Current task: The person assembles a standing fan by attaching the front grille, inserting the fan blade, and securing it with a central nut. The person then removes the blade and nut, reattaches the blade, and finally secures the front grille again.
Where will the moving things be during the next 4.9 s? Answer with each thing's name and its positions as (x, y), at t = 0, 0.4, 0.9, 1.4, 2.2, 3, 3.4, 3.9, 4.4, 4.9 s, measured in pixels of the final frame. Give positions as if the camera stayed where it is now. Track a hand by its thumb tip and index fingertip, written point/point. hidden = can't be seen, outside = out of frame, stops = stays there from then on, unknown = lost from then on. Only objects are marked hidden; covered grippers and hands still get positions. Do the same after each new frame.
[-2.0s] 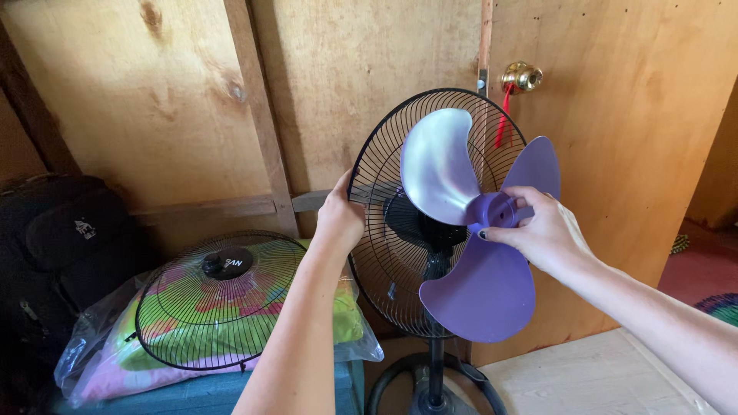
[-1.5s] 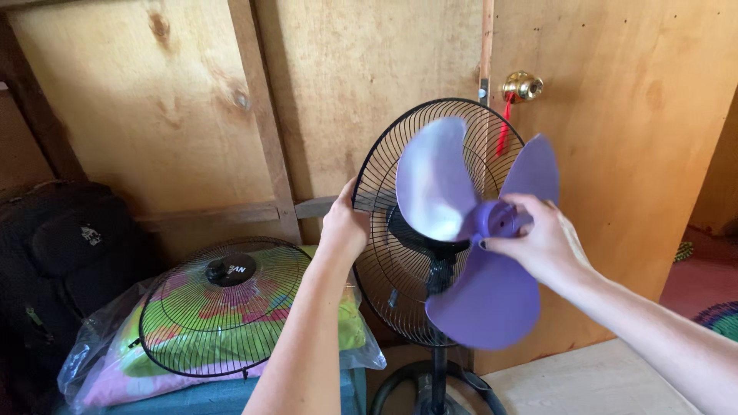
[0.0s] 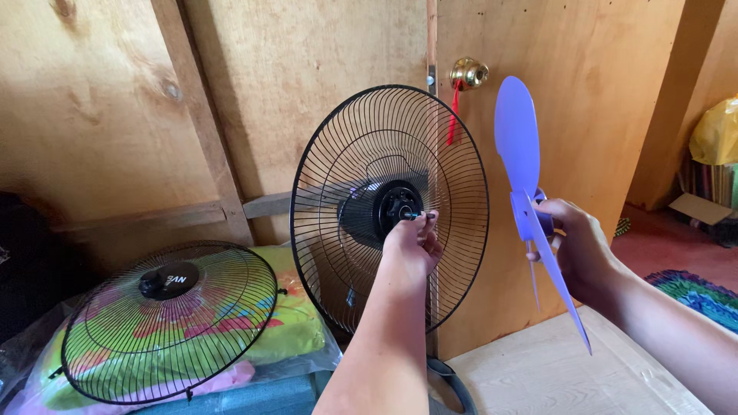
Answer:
purple three-blade fan propeller: (528, 216) (486, 215) (455, 217) (441, 217) (440, 216) (439, 217) (439, 217) (434, 215) (424, 217) (417, 222)
left hand: (425, 217)/(424, 216) (420, 216)/(420, 219) (421, 215)/(422, 216) (431, 222)/(445, 218) (430, 233)/(440, 220) (427, 230)/(438, 233) (340, 171)/(335, 181) (312, 191)/(324, 162) (308, 199)/(321, 164) (280, 159)/(278, 161)
right hand: (540, 207)/(532, 219) (505, 210)/(477, 228) (462, 221)/(460, 200) (446, 222)/(450, 201) (440, 219)/(446, 206) (438, 222)/(449, 205) (429, 226)/(455, 201) (425, 235)/(443, 199) (411, 236)/(436, 213) (368, 223)/(397, 160)

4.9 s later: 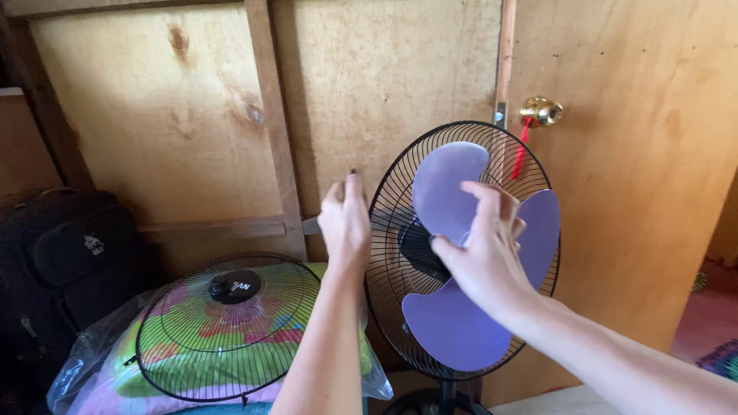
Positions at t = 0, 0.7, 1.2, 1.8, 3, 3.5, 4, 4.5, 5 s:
black round blade nut: (219, 288) (219, 288) (218, 279) hidden (515, 85) (566, 73) (494, 150) (473, 152) (446, 178)
left hand: (358, 181)/(353, 183) (249, 263)/(244, 253) (242, 274)/(226, 258) (222, 286)/(211, 274) (514, 100)/(513, 70) (535, 66)/(558, 88) (468, 123)/(493, 146) (445, 157)/(455, 141) (425, 177)/(434, 174)
right hand: (439, 250)/(474, 191) (266, 263)/(268, 219) (247, 280)/(255, 249) (255, 287)/(259, 257) (676, 23)/outside (587, 85)/(548, 49) (507, 159)/(505, 133) (497, 172)/(481, 163) (473, 180)/(458, 159)

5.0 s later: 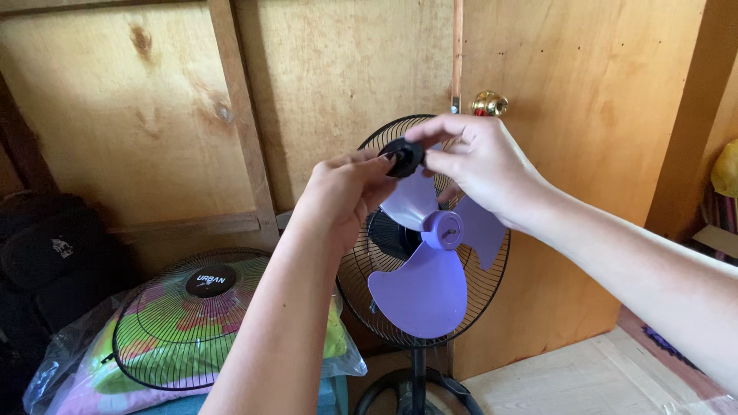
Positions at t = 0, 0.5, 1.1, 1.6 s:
black round blade nut: (401, 157) (391, 147) (390, 136) (451, 204)
left hand: (383, 157)/(392, 154) (364, 153)/(375, 139) (363, 145)/(367, 130) (415, 198)/(408, 174)
right hand: (423, 157)/(410, 139) (420, 147)/(405, 142) (423, 139)/(416, 127) (467, 208)/(461, 199)

